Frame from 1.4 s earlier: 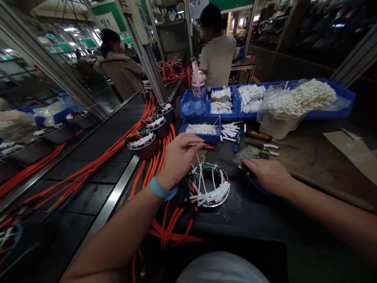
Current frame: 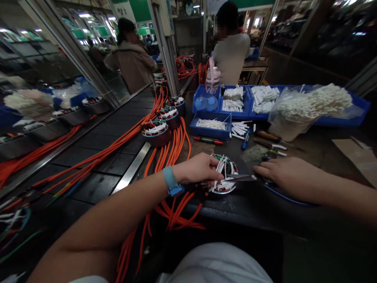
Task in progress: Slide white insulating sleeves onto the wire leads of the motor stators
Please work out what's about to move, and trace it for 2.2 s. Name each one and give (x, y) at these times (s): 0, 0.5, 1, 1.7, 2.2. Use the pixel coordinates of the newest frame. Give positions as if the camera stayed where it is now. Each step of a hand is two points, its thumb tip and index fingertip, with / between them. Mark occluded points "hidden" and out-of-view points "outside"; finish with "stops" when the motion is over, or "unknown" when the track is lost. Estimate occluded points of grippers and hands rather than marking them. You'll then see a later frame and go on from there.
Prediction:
motor stator with orange cables: (221, 177) (221, 177) (221, 177) (221, 177) (215, 172)
blue-handled scissors: (262, 181) (254, 177) (242, 179) (271, 183) (279, 176)
bunch of white cable tie ends: (220, 167) (213, 167) (208, 171) (203, 120) hidden
left hand: (225, 182)/(222, 182) (225, 170)/(222, 177) (222, 174)/(217, 181) (204, 118)/(207, 120) (195, 175)/(200, 173)
right hand: (270, 178)/(259, 176) (260, 172)/(250, 170) (245, 172)/(240, 171) (280, 185)/(270, 170) (223, 168)/(215, 154)

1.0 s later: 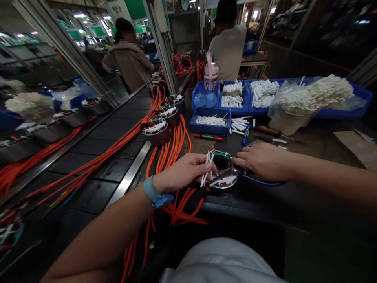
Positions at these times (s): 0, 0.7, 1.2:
blue-handled scissors: (243, 173) (272, 177) (279, 168)
bunch of white cable tie ends: (208, 166) (202, 117) hidden
left hand: (222, 168)/(218, 175) (204, 114)/(206, 116) (196, 171)/(201, 169)
right hand: (246, 166)/(240, 166) (281, 179)/(271, 165) (224, 163)/(215, 149)

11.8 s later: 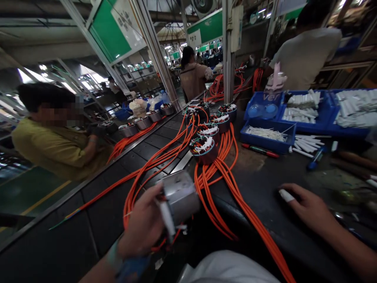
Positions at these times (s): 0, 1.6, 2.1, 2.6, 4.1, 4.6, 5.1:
motor stator with orange cables: (178, 200) (317, 191) (325, 191) (314, 182) (313, 180) (315, 180) (336, 186)
left hand: (166, 182)/(180, 182) (257, 266)/(254, 262) (318, 213)/(323, 194) (339, 207)/(335, 199) (314, 195)/(320, 198) (317, 194)/(322, 198) (302, 184)/(314, 173)
right hand: (288, 198)/(281, 190) outside (331, 229)/(314, 204) (348, 229)/(334, 201) outside outside outside

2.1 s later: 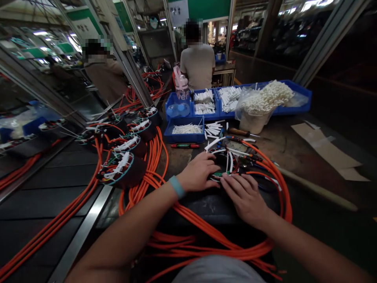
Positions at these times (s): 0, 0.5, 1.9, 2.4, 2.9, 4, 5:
motor stator with orange cables: (223, 167) (215, 164) (215, 163) (215, 163) (219, 167) (221, 170) (218, 165)
white cable tie: hidden hidden hidden hidden (244, 203) (227, 177) hidden
left hand: (222, 188)/(222, 171) (228, 178)/(226, 173) (217, 175)/(220, 177) (218, 174)/(221, 176) (202, 175)/(204, 163) (220, 168)/(226, 169) (222, 184)/(221, 178)
right hand: (232, 194)/(219, 182) (239, 189)/(226, 174) (254, 66)/(254, 77) (263, 89)/(269, 72) (275, 253)/(262, 233) (228, 189)/(233, 180) (222, 168)/(224, 177)

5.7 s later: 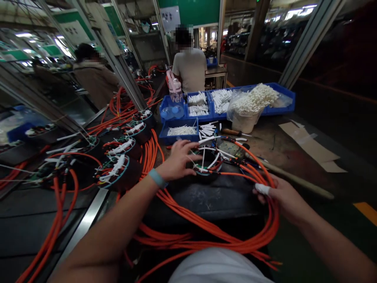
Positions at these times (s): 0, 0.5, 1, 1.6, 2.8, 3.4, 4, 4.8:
motor stator with orange cables: (207, 163) (206, 165) (209, 167) (202, 175) (199, 174) (200, 176) stops
white cable tie: (203, 160) (196, 158) (187, 157) stops
left hand: (197, 174)/(201, 161) (172, 273)/(175, 260) (225, 204)/(217, 170) (203, 195)/(214, 183) (202, 195)/(214, 181) (205, 197)/(213, 184) stops
right hand: (255, 185)/(253, 178) (184, 206)/(186, 208) unknown

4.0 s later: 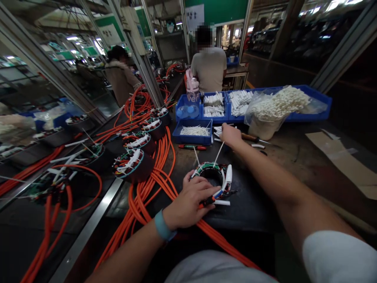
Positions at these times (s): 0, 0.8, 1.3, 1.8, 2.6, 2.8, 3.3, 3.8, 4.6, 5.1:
white insulating sleeve: hidden (228, 189) (222, 190) (233, 189) (218, 190) (218, 190) (218, 190) (216, 191) (221, 192) (212, 195)
left hand: (215, 205)/(225, 190) (214, 205)/(225, 189) (216, 205)/(225, 190) (214, 206)/(218, 186) (203, 202)/(201, 194) (202, 206)/(201, 198) (196, 200)/(199, 194) (204, 205)/(201, 197) (193, 211)/(209, 194) (195, 194)/(203, 186)
right hand: (223, 133)/(225, 130) (238, 191)/(235, 192) (229, 186)/(225, 188) (228, 211)/(219, 205) (233, 191)/(227, 191) (225, 193)/(227, 193) (228, 194)/(224, 196) (225, 192)/(219, 188) (228, 192)/(216, 181) (229, 191)/(213, 185)

